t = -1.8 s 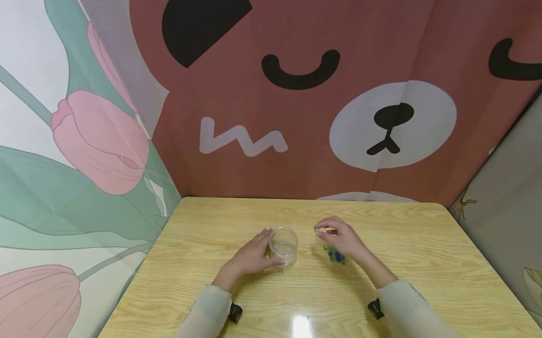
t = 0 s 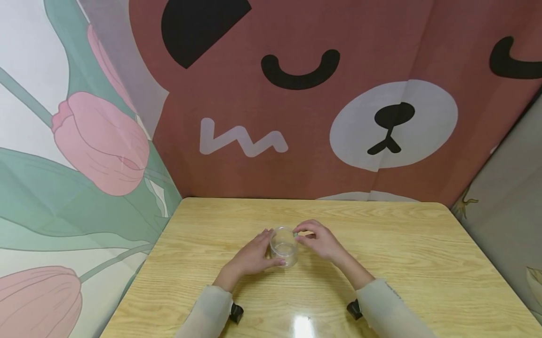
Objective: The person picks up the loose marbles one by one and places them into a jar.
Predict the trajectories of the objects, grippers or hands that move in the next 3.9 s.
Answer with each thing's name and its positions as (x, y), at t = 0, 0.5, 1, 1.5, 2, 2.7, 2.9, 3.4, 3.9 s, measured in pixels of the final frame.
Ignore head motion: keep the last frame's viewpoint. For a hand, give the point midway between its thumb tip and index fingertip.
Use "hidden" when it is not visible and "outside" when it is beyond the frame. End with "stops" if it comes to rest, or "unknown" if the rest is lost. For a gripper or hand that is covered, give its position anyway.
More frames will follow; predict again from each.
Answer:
green glass marble: (296, 234) (293, 237) (292, 238) (291, 238) (288, 262) stops
right hand: (297, 236) (294, 238) (293, 239) (292, 239) (293, 239) (298, 232) (302, 231) (317, 230) (332, 233)

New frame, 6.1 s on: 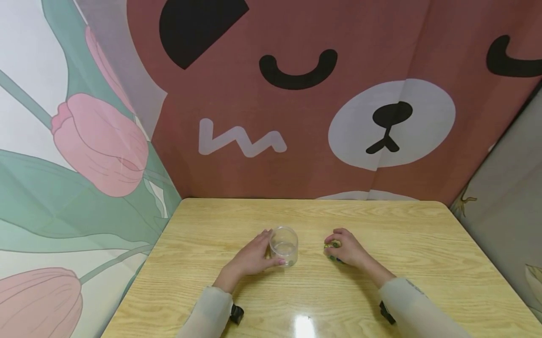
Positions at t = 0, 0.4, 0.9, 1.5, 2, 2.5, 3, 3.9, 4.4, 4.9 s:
yellowish glass marble: (326, 247) (326, 246) (325, 245) (321, 243) (317, 239) (311, 238) (302, 235) (293, 238) stops
right hand: (327, 249) (327, 249) (327, 248) (323, 245) (318, 242) (312, 240) (304, 237) (293, 241) stops

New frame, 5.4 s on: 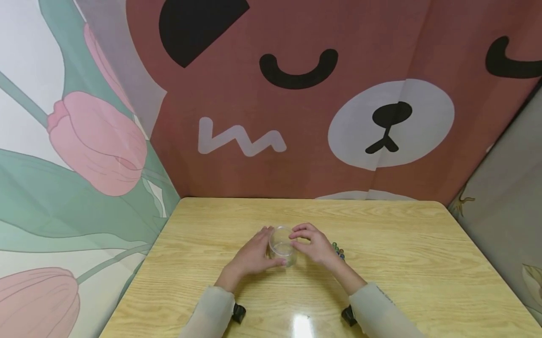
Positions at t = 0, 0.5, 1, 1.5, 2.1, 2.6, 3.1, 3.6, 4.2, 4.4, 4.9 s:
right hand: (292, 241) (302, 228) (316, 227) (335, 230) (343, 233) (341, 247) (343, 254) (345, 260) (345, 262) stops

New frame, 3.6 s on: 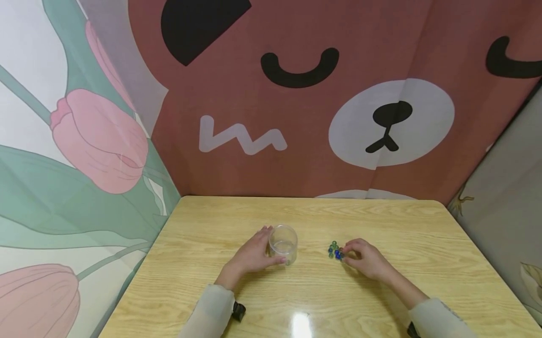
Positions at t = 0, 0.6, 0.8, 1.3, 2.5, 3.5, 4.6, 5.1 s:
teal glass marble: (342, 259) (342, 259) (342, 259) (342, 259) (342, 261) (341, 243) (319, 234) (307, 233)
right hand: (345, 258) (345, 260) (346, 261) (346, 264) (345, 265) (342, 245) (321, 236) (309, 235)

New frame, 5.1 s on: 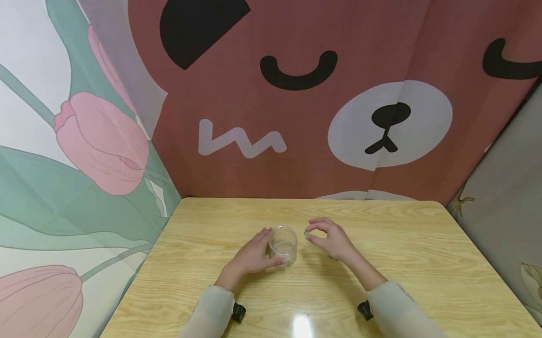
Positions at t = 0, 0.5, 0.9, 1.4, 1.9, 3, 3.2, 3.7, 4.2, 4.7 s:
teal glass marble: (307, 234) (298, 234) (293, 235) (289, 238) (287, 240) (277, 244) stops
right hand: (308, 236) (299, 236) (293, 237) (289, 241) (288, 242) (295, 235) (297, 235) (304, 235) (310, 235) (322, 233)

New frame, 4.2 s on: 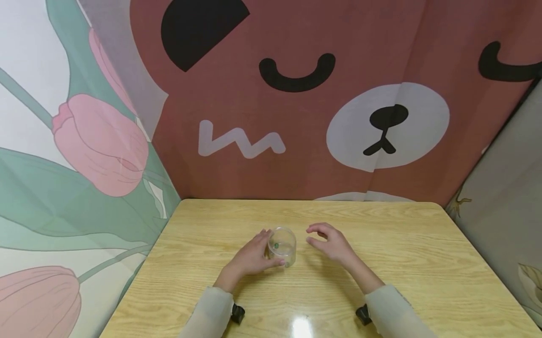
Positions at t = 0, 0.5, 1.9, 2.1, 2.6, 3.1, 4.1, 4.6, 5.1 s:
right hand: (309, 236) (321, 234) (341, 244) stops

